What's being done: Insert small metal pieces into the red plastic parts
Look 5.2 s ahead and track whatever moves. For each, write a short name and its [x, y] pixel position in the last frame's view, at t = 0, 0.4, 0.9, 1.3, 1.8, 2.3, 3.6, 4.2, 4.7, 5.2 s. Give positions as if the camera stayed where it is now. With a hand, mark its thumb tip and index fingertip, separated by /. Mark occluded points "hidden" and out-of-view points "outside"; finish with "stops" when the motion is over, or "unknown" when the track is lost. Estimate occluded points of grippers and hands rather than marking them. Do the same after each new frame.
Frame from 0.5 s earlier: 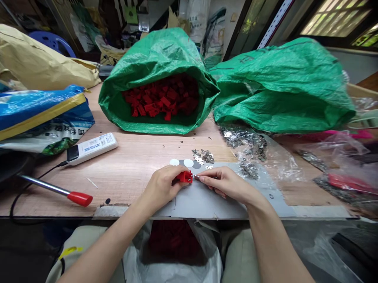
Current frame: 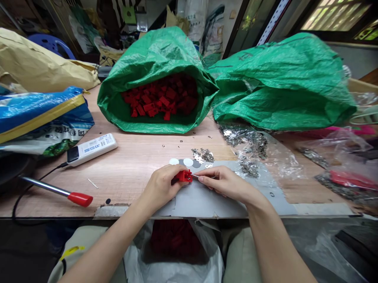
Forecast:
right hand: [197, 178]/[190, 179] [197, 177]/[191, 179] [198, 178]/[191, 177] [198, 180]/[191, 181] [198, 180]/[192, 182] [195, 175]/[195, 180] [195, 175]/[196, 181] [192, 170]/[193, 175] [199, 179]/[191, 179] [198, 179]/[189, 180]

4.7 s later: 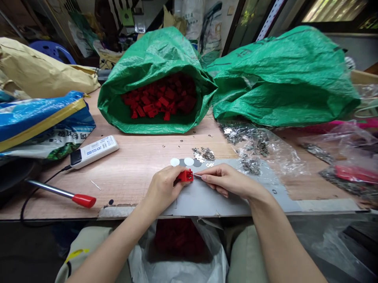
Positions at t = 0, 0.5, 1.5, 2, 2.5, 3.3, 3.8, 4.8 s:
red plastic part: [186, 176] [186, 177] [187, 176] [187, 177] [187, 177] [174, 166] [175, 170] [188, 190]
small yellow-handled screwdriver: [204, 176] [205, 177] [205, 178] [204, 177] [203, 178] [199, 178] [199, 179] [211, 164]
left hand: [187, 180]/[189, 172] [186, 180]/[190, 174] [187, 180]/[190, 174] [187, 180]/[191, 175] [188, 180]/[192, 176] [174, 162]/[176, 168] [173, 165]/[173, 172] [187, 191]/[181, 197]
right hand: [200, 177]/[192, 178] [199, 178]/[190, 180] [198, 178]/[196, 185] [198, 178]/[195, 184] [198, 178]/[194, 182] [187, 175]/[178, 166] [189, 175]/[176, 167] [203, 151]/[199, 147]

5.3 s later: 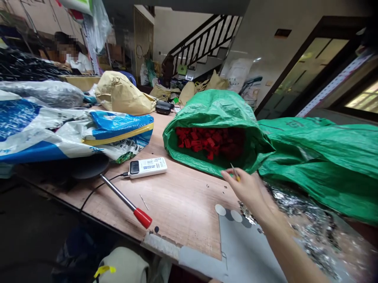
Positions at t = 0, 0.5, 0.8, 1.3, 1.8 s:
red plastic part: hidden [223, 157] [234, 210] [232, 219] [242, 244]
small yellow-handled screwdriver: [236, 175] [234, 160] [252, 185] [294, 239] [270, 234]
right hand: [222, 169]/[226, 174] [226, 157]/[230, 167] [247, 213]/[251, 229] [275, 229]/[274, 232] [258, 230]/[258, 233]

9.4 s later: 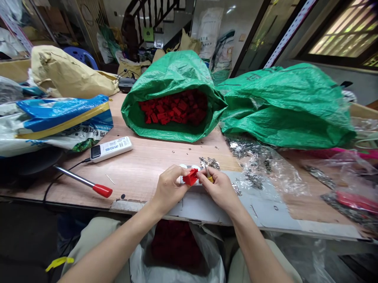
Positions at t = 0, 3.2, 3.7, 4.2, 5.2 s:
red plastic part: [190, 177] [197, 171] [198, 172] [196, 175] [194, 176]
small yellow-handled screwdriver: [209, 176] [207, 176] [212, 179] [223, 180] [241, 180]
right hand: [196, 172]/[200, 180] [203, 165]/[206, 170] [207, 168]/[207, 170] [205, 179]/[203, 172] [236, 185]/[234, 189]

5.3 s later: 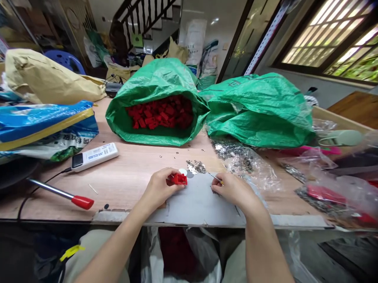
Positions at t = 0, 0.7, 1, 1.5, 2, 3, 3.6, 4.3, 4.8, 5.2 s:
small yellow-handled screwdriver: [219, 180] [200, 178] [199, 178] [199, 178] [199, 178] [203, 183] [202, 184] stops
left hand: [184, 185]/[182, 176] [184, 187]/[185, 181] [183, 188]/[186, 181] [184, 187]/[186, 181] [184, 187]/[183, 182] [183, 184]/[186, 179] stops
right hand: [218, 187]/[216, 189] [190, 182]/[191, 183] [189, 182]/[194, 179] [187, 181]/[193, 178] [186, 178]/[189, 174] [194, 183]/[193, 184] [194, 184]/[191, 188] stops

